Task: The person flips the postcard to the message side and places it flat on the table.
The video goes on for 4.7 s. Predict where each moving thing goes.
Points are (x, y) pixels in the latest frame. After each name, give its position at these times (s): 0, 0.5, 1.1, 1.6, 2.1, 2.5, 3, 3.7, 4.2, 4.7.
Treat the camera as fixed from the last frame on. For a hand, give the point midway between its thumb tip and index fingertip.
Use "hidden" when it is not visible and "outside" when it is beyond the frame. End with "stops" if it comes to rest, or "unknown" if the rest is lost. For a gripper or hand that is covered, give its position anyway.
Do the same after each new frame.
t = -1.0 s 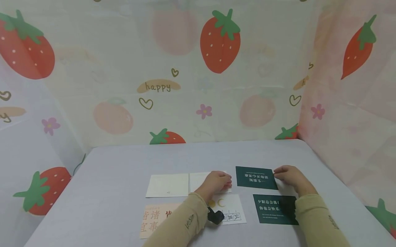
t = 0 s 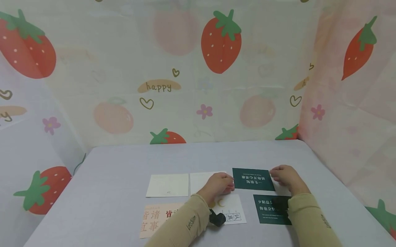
dark green postcard with short text and white back: (253, 179) (253, 179) (254, 179) (254, 178) (254, 177) (253, 175) (249, 174) (248, 173) (245, 171) (244, 172)
left hand: (229, 176) (230, 176) (230, 176) (231, 176) (230, 174) (227, 173) (227, 173) (225, 171) (220, 169) (219, 167)

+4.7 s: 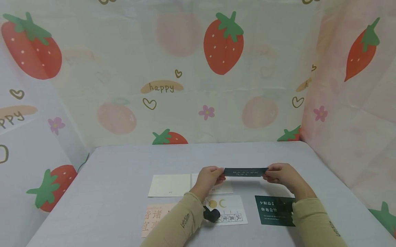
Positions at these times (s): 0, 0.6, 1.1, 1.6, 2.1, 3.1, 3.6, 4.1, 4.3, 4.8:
dark green postcard with short text and white back: (245, 172) (245, 174) (245, 175) (244, 176) (244, 176) (249, 173) (252, 174) (255, 176) stops
left hand: (221, 167) (221, 169) (221, 170) (220, 169) (219, 169) (223, 174) (225, 173) (229, 174) stops
right hand: (257, 169) (257, 169) (256, 169) (257, 171) (256, 172) (260, 169) (263, 169) (266, 171) stops

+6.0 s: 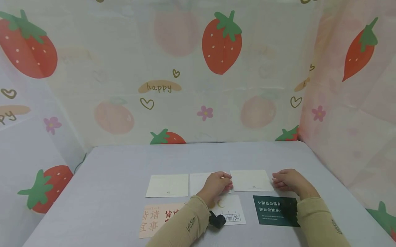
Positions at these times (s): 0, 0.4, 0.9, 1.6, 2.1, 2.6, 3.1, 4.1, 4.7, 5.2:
left hand: (226, 175) (226, 175) (231, 178) (237, 188) (241, 191) (244, 192) (246, 194) (245, 190) (250, 198) (247, 196)
right hand: (266, 173) (268, 173) (273, 176) (285, 184) (289, 186) (286, 187) (284, 187) (282, 187) stops

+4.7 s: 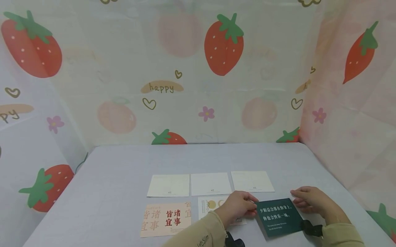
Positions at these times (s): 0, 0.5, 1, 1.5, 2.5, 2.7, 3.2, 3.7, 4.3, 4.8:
dark green postcard with long text and white back: (280, 217) (278, 216) (274, 208) (267, 199) (261, 187) (260, 186) (260, 183) stops
left hand: (251, 199) (248, 197) (244, 191) (238, 185) (236, 184) stops
right hand: (283, 189) (280, 189) (277, 188) (275, 187) (271, 179) stops

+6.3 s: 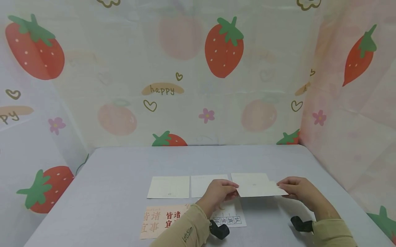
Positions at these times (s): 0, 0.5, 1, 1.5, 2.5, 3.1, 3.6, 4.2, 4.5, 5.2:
dark green postcard with long text and white back: (260, 189) (259, 190) (257, 191) (255, 191) (260, 193) (266, 200) (268, 205) (270, 208) (270, 208) (266, 210)
left hand: (232, 183) (232, 182) (231, 181) (228, 179) (231, 186) (237, 194) (240, 197) (242, 200) (242, 200) (239, 197)
right hand: (269, 181) (268, 183) (268, 183) (268, 183) (272, 186) (277, 192) (278, 196) (279, 197) (279, 197) (277, 193)

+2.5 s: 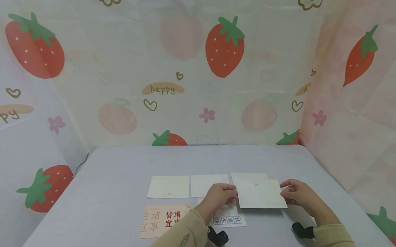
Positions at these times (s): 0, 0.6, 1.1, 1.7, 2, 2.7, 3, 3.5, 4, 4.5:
dark green postcard with long text and white back: (260, 193) (267, 201) (269, 206) (271, 208) (271, 209) (267, 210) stops
left hand: (231, 186) (237, 193) (240, 197) (242, 200) (242, 200) (239, 197) (234, 193) (223, 189) (214, 187) (206, 188)
right hand: (272, 186) (277, 192) (278, 196) (279, 197) (279, 197) (277, 193) (272, 188) (260, 183) (249, 182) (239, 185)

